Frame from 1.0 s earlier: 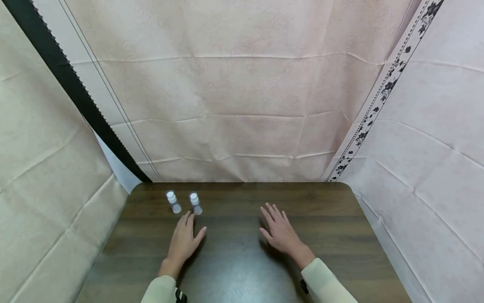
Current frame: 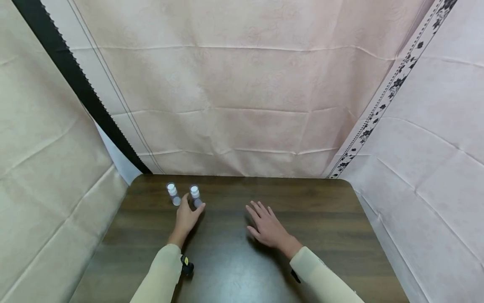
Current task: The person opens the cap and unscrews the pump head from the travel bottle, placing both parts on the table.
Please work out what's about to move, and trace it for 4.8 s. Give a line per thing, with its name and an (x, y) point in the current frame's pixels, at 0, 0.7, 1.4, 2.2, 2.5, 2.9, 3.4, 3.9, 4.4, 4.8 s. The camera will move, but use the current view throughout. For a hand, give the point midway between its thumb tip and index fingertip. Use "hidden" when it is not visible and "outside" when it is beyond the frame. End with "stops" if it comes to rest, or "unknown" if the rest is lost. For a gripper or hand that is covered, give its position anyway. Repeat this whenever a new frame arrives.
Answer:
clear travel bottle: (197, 200) (197, 199) (199, 200) (210, 202) (215, 203) (225, 205) (238, 207) (247, 212) stops
white pump head: (195, 192) (195, 192) (198, 192) (213, 195) (220, 197) (234, 198) (250, 203) (258, 210) (261, 211) (262, 211)
clear plastic cap: (194, 189) (194, 189) (198, 189) (214, 192) (221, 194) (237, 197) (253, 202) (262, 210) (265, 211) (265, 211)
left hand: (194, 198) (196, 196) (199, 198) (211, 200) (217, 201) (227, 203) (240, 207) (246, 211) stops
right hand: (245, 217) (238, 219) (240, 218) (252, 209) (258, 207) (263, 206) (266, 204) (261, 206) (260, 211) (260, 211)

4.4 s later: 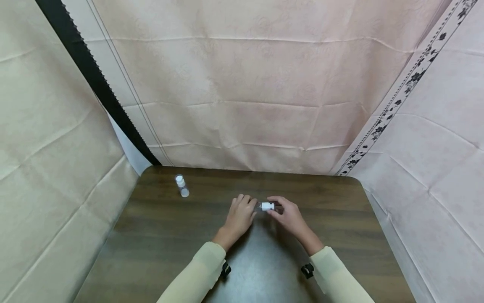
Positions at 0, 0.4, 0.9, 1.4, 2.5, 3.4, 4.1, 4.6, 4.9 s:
clear travel bottle: (256, 207) (257, 207) (258, 206) (258, 206) (257, 208) (247, 207) stops
white pump head: (267, 206) (268, 206) (269, 205) (269, 206) (268, 208) (257, 205) stops
clear plastic cap: (271, 206) (272, 206) (272, 205) (272, 206) (272, 208) (276, 203) (278, 199) (274, 196) (271, 196)
left hand: (255, 207) (255, 206) (257, 205) (257, 206) (257, 208) (246, 206) stops
right hand: (266, 206) (266, 206) (267, 205) (267, 206) (266, 208) (274, 203) (274, 199) (271, 196) (270, 196)

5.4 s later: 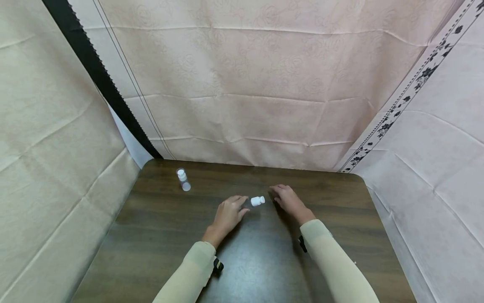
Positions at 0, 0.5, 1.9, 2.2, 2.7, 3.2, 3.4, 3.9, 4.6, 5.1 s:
clear travel bottle: (247, 204) (248, 205) (259, 207) (262, 210) stops
white pump head: (257, 201) (258, 202) (270, 206) (272, 209) stops
left hand: (247, 204) (248, 205) (258, 207) (260, 209) (261, 209) stops
right hand: (271, 193) (272, 192) (270, 204) stops

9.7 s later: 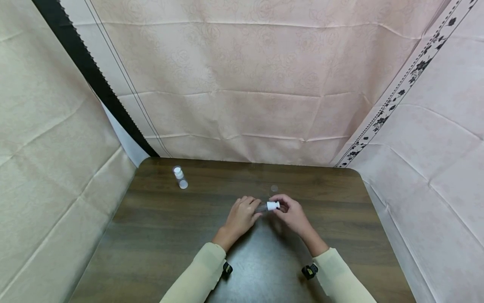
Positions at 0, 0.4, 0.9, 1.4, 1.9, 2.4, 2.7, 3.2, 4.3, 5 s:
clear travel bottle: (261, 207) (261, 207) (262, 207) (261, 207) (261, 207) (259, 206) (257, 206) (253, 205) stops
white pump head: (273, 205) (273, 205) (274, 206) (273, 203) (275, 201) (284, 194) stops
right hand: (270, 205) (270, 201) (270, 205) (270, 202) (271, 200) (283, 194) (285, 191) (285, 189) (286, 191) (288, 191)

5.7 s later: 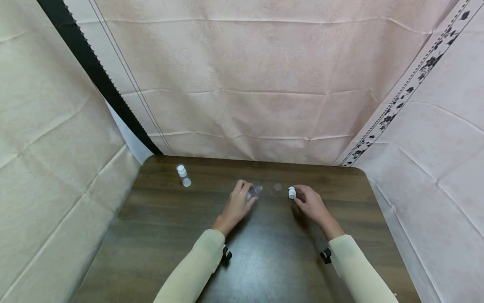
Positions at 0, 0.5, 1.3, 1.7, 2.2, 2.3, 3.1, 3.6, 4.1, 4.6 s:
clear travel bottle: (254, 192) (254, 183) (258, 183) stops
left hand: (254, 192) (255, 184) (259, 182) (259, 183) (256, 185) (253, 186) (224, 193) (203, 195) (183, 191) (179, 181)
right hand: (293, 193) (290, 203) (282, 220) (280, 221) (279, 217) (278, 214) (267, 199) (257, 198) (249, 195) (243, 199)

